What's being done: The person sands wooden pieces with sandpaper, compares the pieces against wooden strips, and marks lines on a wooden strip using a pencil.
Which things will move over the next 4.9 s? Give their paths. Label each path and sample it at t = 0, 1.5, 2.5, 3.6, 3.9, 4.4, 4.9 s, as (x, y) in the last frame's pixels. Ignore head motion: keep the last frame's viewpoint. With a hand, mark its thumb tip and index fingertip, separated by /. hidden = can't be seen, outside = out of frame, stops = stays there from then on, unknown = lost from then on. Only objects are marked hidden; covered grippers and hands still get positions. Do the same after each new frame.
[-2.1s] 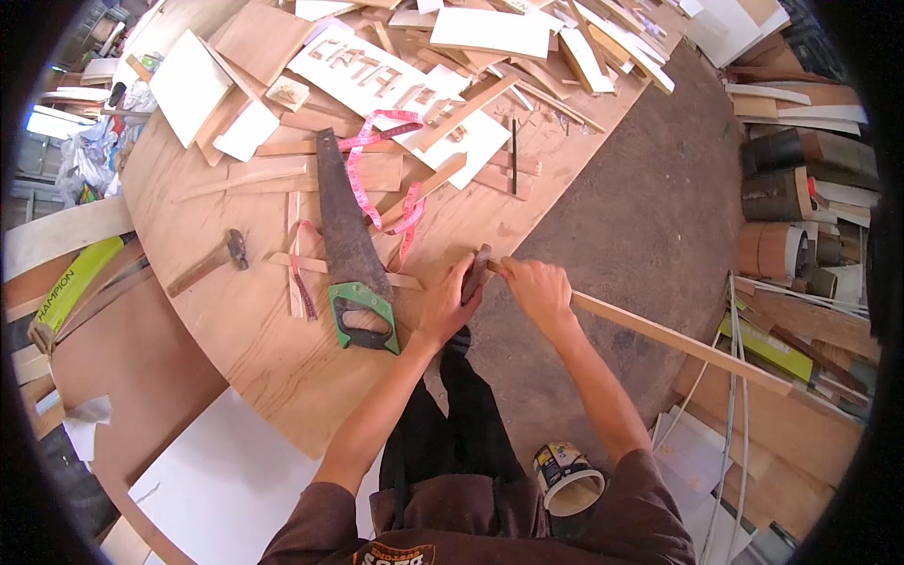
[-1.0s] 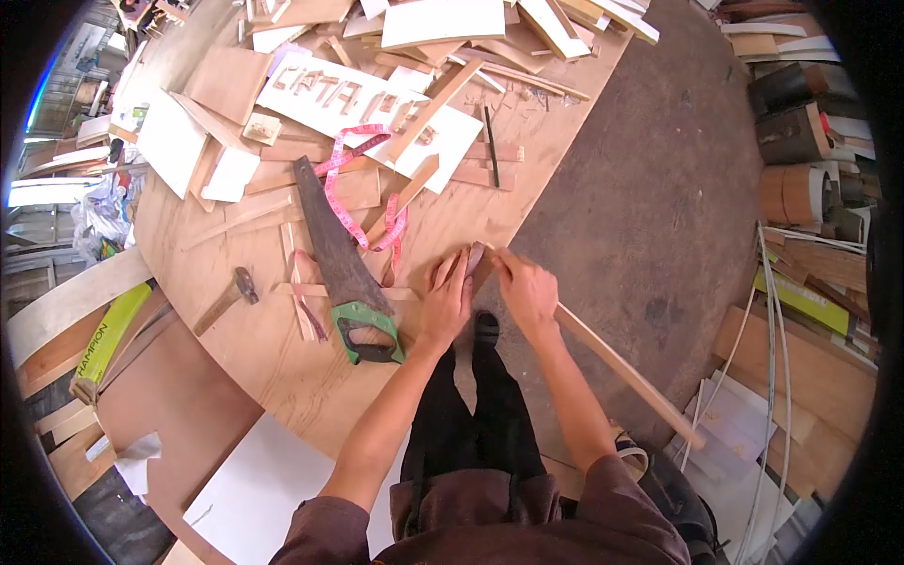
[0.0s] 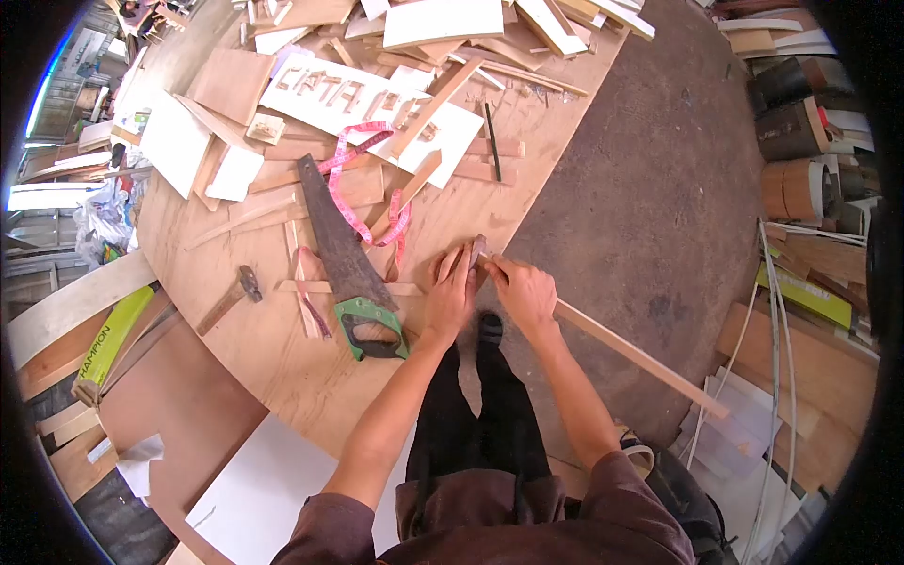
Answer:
long wooden strip: (610, 339) (609, 340) (606, 332) (596, 360) (603, 348) (605, 341) (615, 341)
right hand: (490, 269)/(494, 263) (484, 279)/(490, 274) (484, 270)/(492, 270) (483, 276)/(493, 280) (479, 278)/(490, 281) (484, 275)/(494, 276) (497, 252)/(506, 258)

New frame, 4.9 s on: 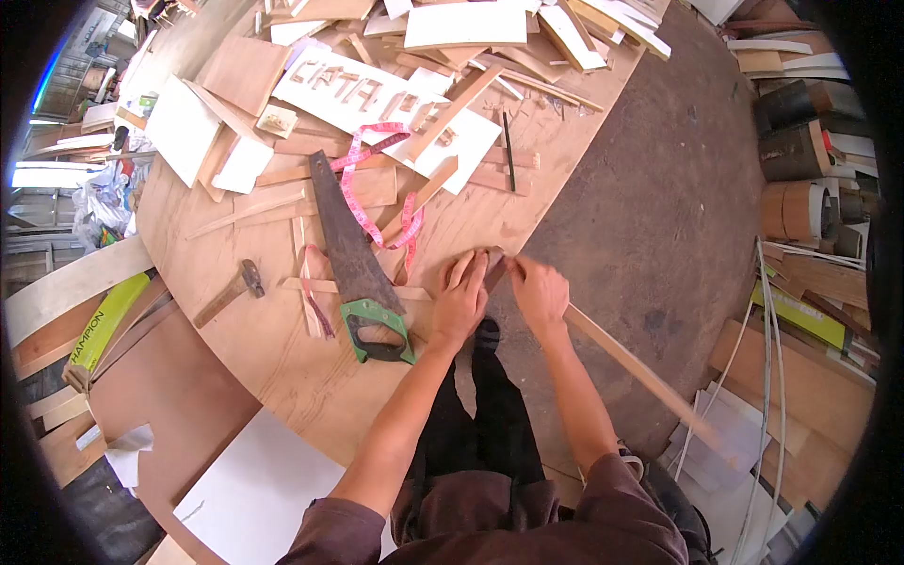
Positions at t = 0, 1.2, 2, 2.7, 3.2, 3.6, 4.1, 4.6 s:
long wooden strip: (619, 353) (610, 361) (610, 359) (630, 345) (618, 364) (598, 376) (617, 368) (624, 365)
left hand: (478, 286)/(479, 253) (476, 284)/(474, 253) (480, 284)/(480, 253) (483, 289)/(490, 258) (488, 294)/(501, 266) (490, 297)/(505, 268) (491, 298)/(505, 271) (493, 296)/(502, 277)
right hand: (508, 261)/(516, 267) (494, 281)/(504, 285) (500, 275)/(510, 280) (521, 261)/(531, 267) (530, 280)/(537, 284) (525, 284)/(530, 291) (526, 281)/(533, 290) (530, 276)/(537, 282)

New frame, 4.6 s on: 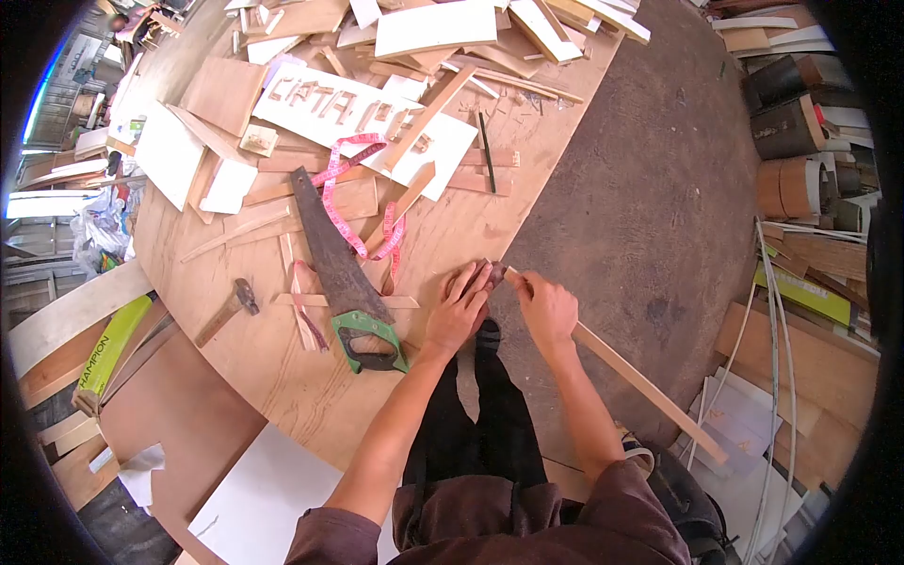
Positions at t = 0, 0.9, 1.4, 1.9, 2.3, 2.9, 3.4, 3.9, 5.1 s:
long wooden strip: (619, 363) (635, 350) (631, 378) (630, 367) (627, 376) (614, 376) (613, 381) (606, 384) (599, 384)
right hand: (516, 278)/(524, 283) (505, 284)/(520, 291) (494, 296)/(510, 303) (502, 287)/(518, 295) (500, 295)/(515, 304) (501, 298)/(514, 306) (494, 303)/(507, 311) (494, 302)/(507, 309) (498, 294)/(508, 302)

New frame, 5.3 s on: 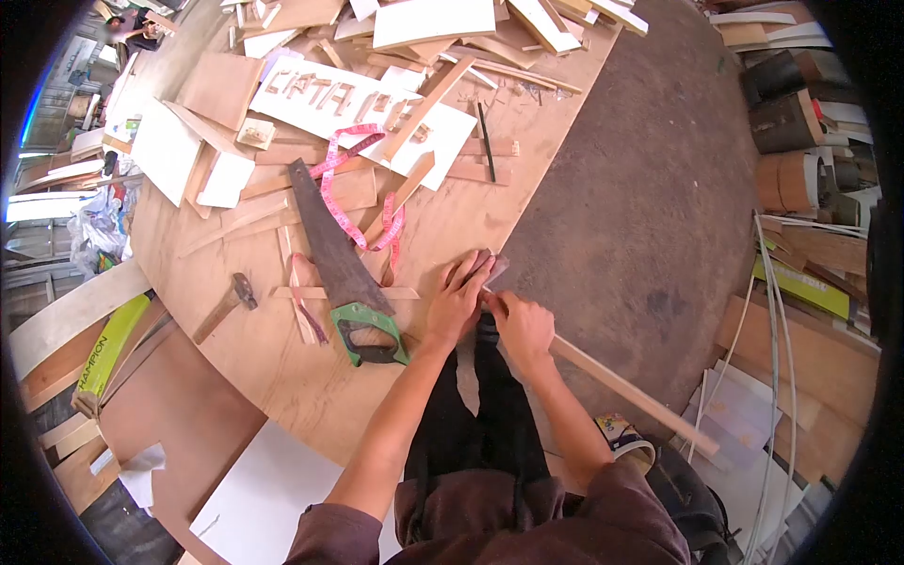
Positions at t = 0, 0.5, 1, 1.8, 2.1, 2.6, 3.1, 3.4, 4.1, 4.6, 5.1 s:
long wooden strip: (605, 376) (599, 378) (600, 384) (599, 381) (589, 383) (597, 379) (603, 384) (595, 386) (589, 386) (594, 366) (589, 378)
right hand: (495, 296)/(506, 303) (504, 281)/(515, 291) (492, 299)/(502, 306) (508, 278)/(514, 289) (503, 283)/(508, 294) (511, 277)/(515, 288) (500, 288)/(506, 297) (494, 291)/(502, 301) (490, 294)/(498, 303) (501, 274)/(509, 285) (490, 290)/(498, 302)

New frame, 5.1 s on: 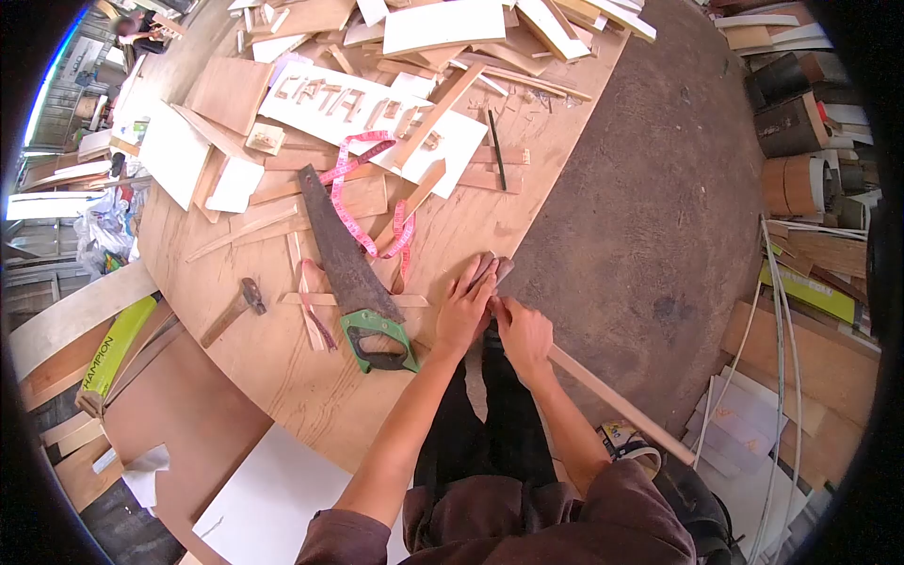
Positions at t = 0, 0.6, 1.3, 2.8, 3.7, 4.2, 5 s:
long wooden strip: (597, 386) (601, 373) (605, 373) (613, 363) (617, 366) (618, 359) (608, 357)
right hand: (500, 298)/(508, 309) (509, 277)/(516, 286) (513, 281)/(520, 292) (508, 284)/(515, 291) (504, 295)/(515, 302) (510, 286)/(519, 290) (520, 277)/(528, 285)

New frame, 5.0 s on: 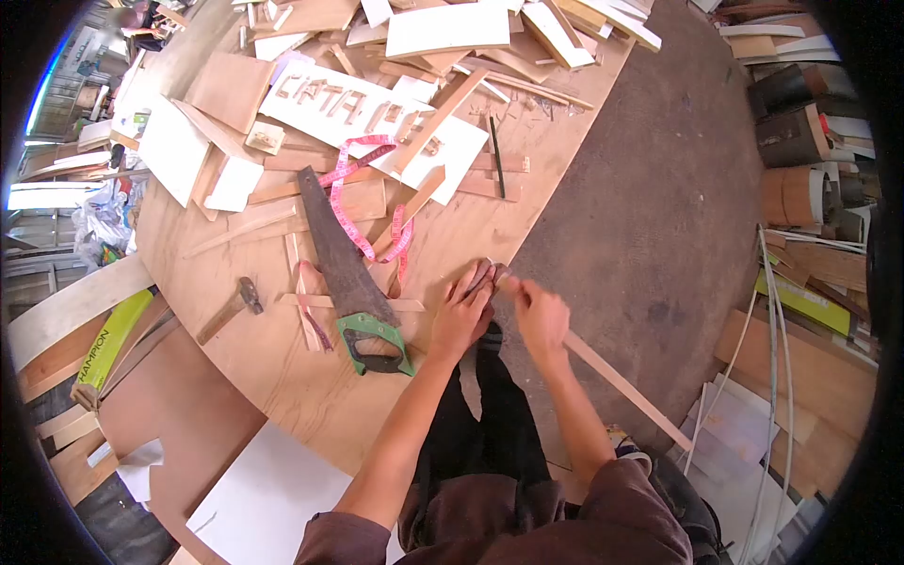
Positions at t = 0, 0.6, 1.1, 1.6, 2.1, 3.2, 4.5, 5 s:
long wooden strip: (600, 366) (607, 368) (595, 382) (597, 377) (589, 393) (590, 391) (599, 393) (596, 395)
right hand: (517, 285)/(524, 293) (512, 287)/(522, 299) (497, 301)/(507, 314) (507, 297)/(514, 307) (493, 309)/(504, 324) (498, 300)/(506, 312) (504, 294)/(514, 307) (502, 303)/(511, 316)

